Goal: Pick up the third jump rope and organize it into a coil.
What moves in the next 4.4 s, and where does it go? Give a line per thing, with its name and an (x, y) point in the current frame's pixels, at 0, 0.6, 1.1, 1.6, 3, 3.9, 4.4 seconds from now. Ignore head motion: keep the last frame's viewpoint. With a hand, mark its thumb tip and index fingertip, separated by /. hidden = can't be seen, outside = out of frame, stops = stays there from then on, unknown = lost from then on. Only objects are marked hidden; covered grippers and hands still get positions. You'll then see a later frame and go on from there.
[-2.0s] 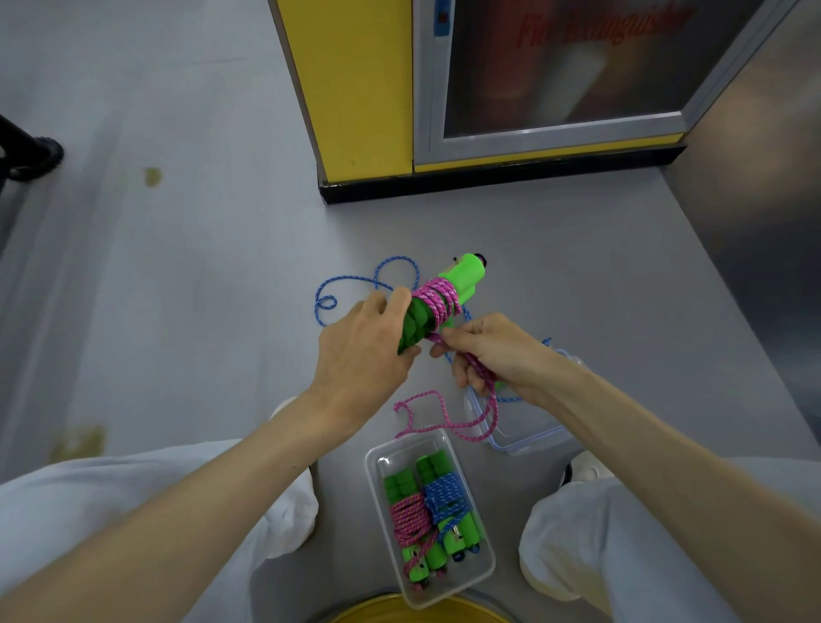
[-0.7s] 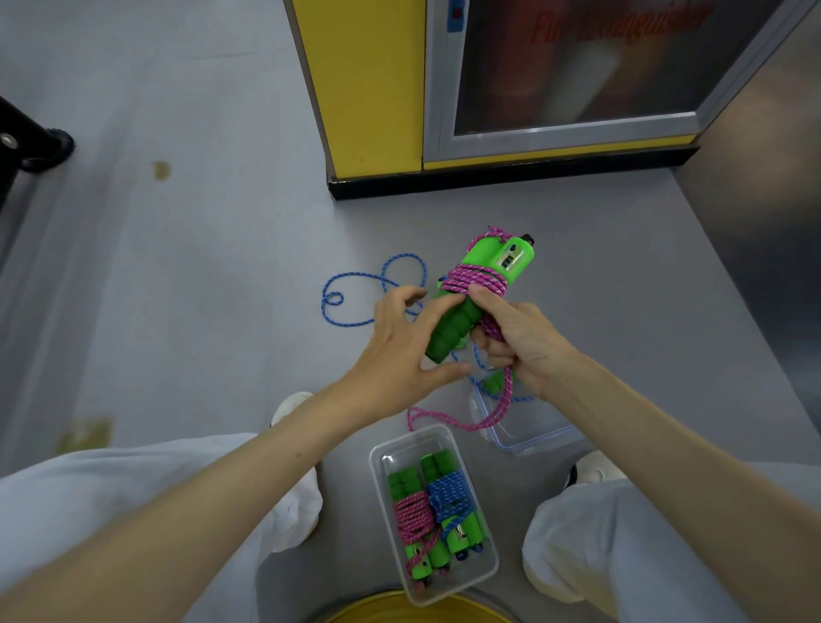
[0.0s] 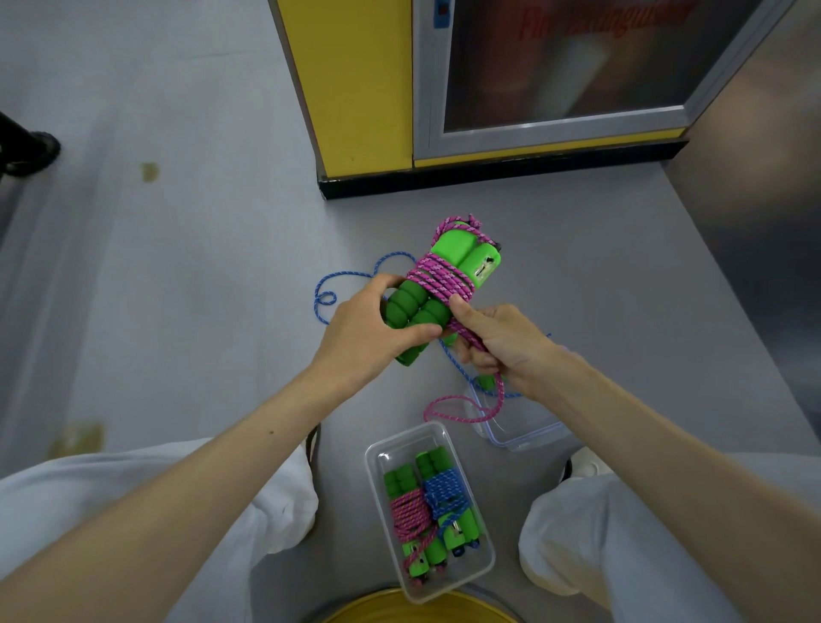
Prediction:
pink jump rope with green handles: (440, 280) (439, 293) (453, 287) (463, 283) (452, 298) (463, 280) (446, 280)
left hand: (442, 325)/(414, 281) (411, 351)/(409, 295) (384, 362)/(426, 289) (459, 341)/(434, 289) (411, 355)/(417, 301) (432, 304)/(439, 314) (420, 301)/(408, 284)
right hand: (448, 294)/(448, 343) (432, 337)/(431, 358) (447, 322)/(438, 337) (456, 283)/(450, 327) (433, 303)/(428, 350) (443, 289)/(448, 329) (440, 326)/(433, 341)

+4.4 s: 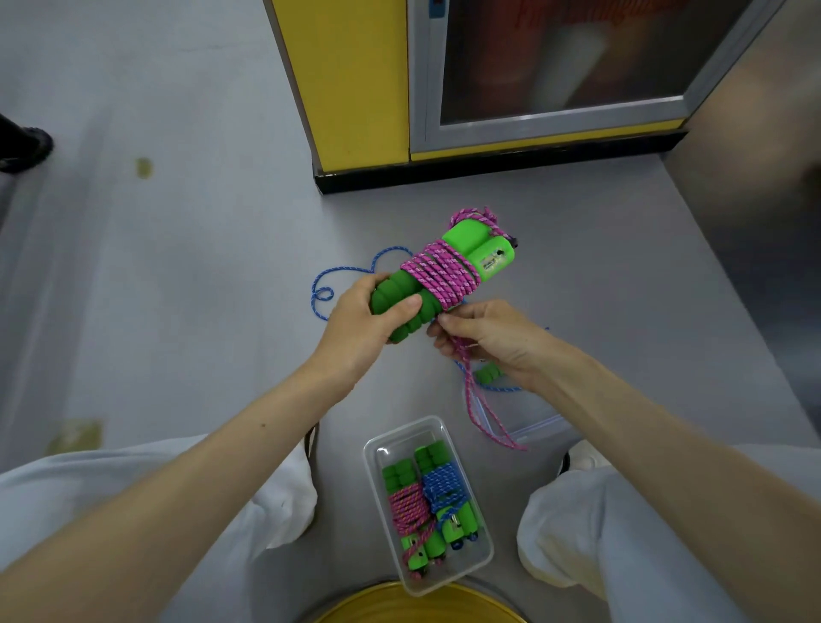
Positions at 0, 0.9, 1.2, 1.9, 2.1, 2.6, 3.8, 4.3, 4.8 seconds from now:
pink jump rope with green handles: (441, 274) (452, 294) (449, 292) (459, 273) (452, 274) (442, 276) (424, 310) (417, 304) (428, 305)
left hand: (416, 295)/(403, 279) (407, 333)/(404, 303) (395, 330)/(411, 296) (432, 300)/(425, 300) (430, 299)/(425, 304) (423, 316)/(398, 284) (436, 344)/(415, 293) (390, 346)/(389, 283) (387, 353)/(404, 289)
right hand: (436, 321)/(428, 336) (431, 334)/(420, 349) (433, 332)/(421, 343) (440, 285)/(437, 315) (440, 282)/(434, 323) (440, 307)/(431, 340) (446, 287)/(442, 325) (441, 308)/(435, 339) (452, 313)/(447, 322)

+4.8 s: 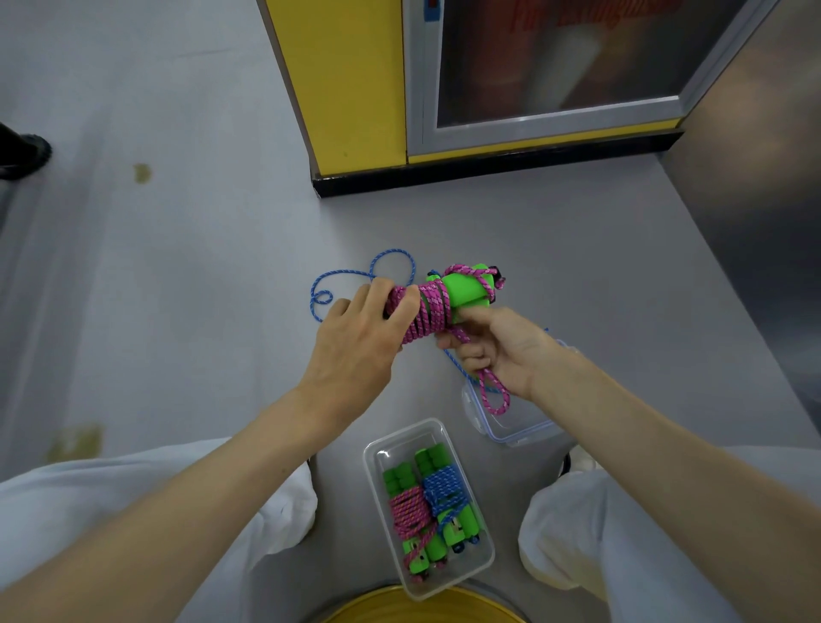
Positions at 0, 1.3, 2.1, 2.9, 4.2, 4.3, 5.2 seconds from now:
pink jump rope with green handles: (426, 308) (418, 309) (410, 306) (419, 313) (426, 310) (426, 311) (422, 280)
left hand: (386, 357)/(401, 292) (440, 346)/(413, 290) (431, 343)/(395, 281) (439, 349)/(405, 280) (424, 355)/(409, 295) (424, 353)/(410, 294) (429, 310)/(406, 273)
right hand: (450, 316)/(445, 326) (447, 296)/(450, 324) (436, 323)/(435, 307) (447, 303)/(440, 301) (442, 306)/(440, 301) (441, 305)/(437, 298) (447, 271)/(443, 285)

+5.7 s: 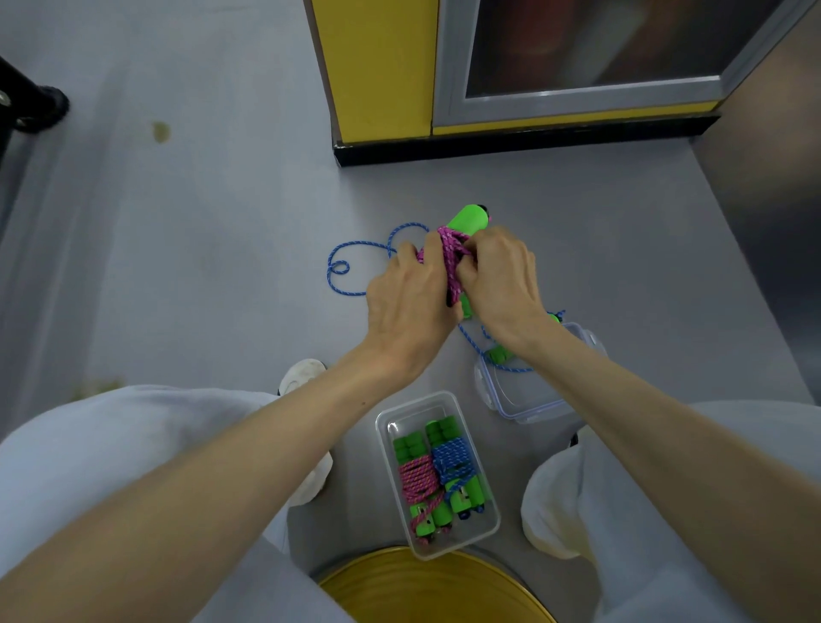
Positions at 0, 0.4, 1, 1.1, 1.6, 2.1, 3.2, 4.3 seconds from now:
pink jump rope with green handles: (452, 258) (452, 264) (457, 253) (459, 254) (459, 241) (445, 243) (417, 241) (424, 381)
left hand: (448, 287)/(433, 254) (452, 293)/(438, 243) (441, 292)/(434, 250) (440, 292)/(433, 251) (427, 292)/(428, 243) (452, 273)/(426, 227) (439, 261)/(416, 250) (449, 399)/(422, 391)
right hand: (479, 257)/(480, 270) (461, 257)/(462, 257) (465, 271)/(471, 278) (463, 270)/(470, 271) (460, 265)/(465, 278) (456, 259)/(454, 272) (440, 259)/(445, 285) (435, 367)/(447, 404)

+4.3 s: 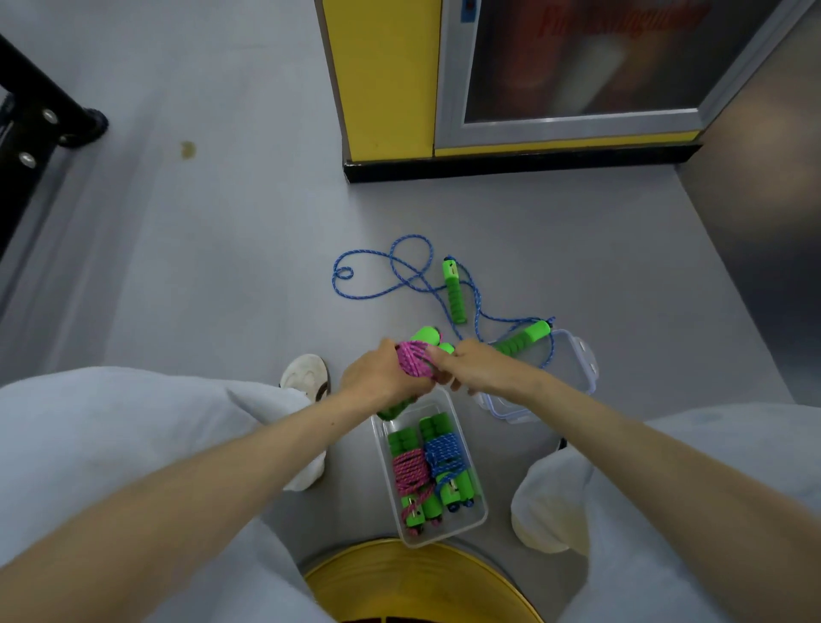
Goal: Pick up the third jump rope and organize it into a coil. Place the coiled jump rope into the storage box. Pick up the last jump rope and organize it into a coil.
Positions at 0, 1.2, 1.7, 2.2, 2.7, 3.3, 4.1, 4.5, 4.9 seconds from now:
pink jump rope with green handles: (414, 360) (407, 448) (401, 442) (405, 435) (404, 451) stops
blue jump rope with green handles: (453, 294) (453, 294) (453, 294) (453, 294) (453, 294) (474, 303) (491, 260) (473, 266) (457, 265)
left hand: (436, 378)/(413, 372) (436, 459)/(400, 457) (413, 466)/(401, 418) (421, 466)/(406, 417) (438, 368)/(428, 359) (477, 315)/(467, 304) (461, 279)/(446, 268) (479, 253)/(459, 285) (474, 268)/(467, 272)
right hand: (423, 345)/(435, 382) (431, 454)/(417, 444) (420, 453)/(406, 444) (422, 451)/(411, 444) (471, 374)/(464, 375) (491, 340)/(496, 345) (504, 307)/(511, 295) (462, 294)/(465, 285) (446, 302)/(434, 280)

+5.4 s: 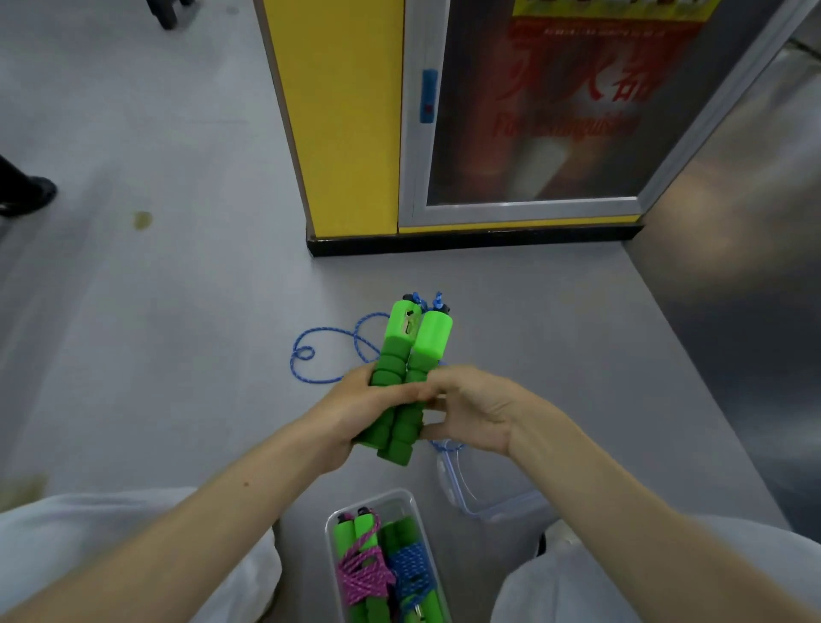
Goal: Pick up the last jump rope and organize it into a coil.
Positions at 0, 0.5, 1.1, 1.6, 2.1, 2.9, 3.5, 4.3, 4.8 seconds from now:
blue jump rope with green handles: (404, 374) (422, 401) (422, 397) (421, 397) (412, 377) (392, 377) (395, 374) (391, 370) (389, 367)
left hand: (429, 390)/(428, 376) (442, 420)/(445, 412) (444, 417)/(445, 399) (433, 418)/(442, 409) (418, 397)/(434, 395) (408, 392)/(411, 383) (411, 389)/(417, 382) (408, 382)/(411, 375) (407, 378)/(407, 370)
right hand: (415, 401)/(390, 382) (421, 340)/(428, 343) (436, 315)/(428, 331) (464, 321)/(467, 339) (463, 314)/(438, 339) (442, 370)/(451, 340) (452, 351)/(451, 341) (444, 351)/(442, 355) (462, 362)/(459, 357)

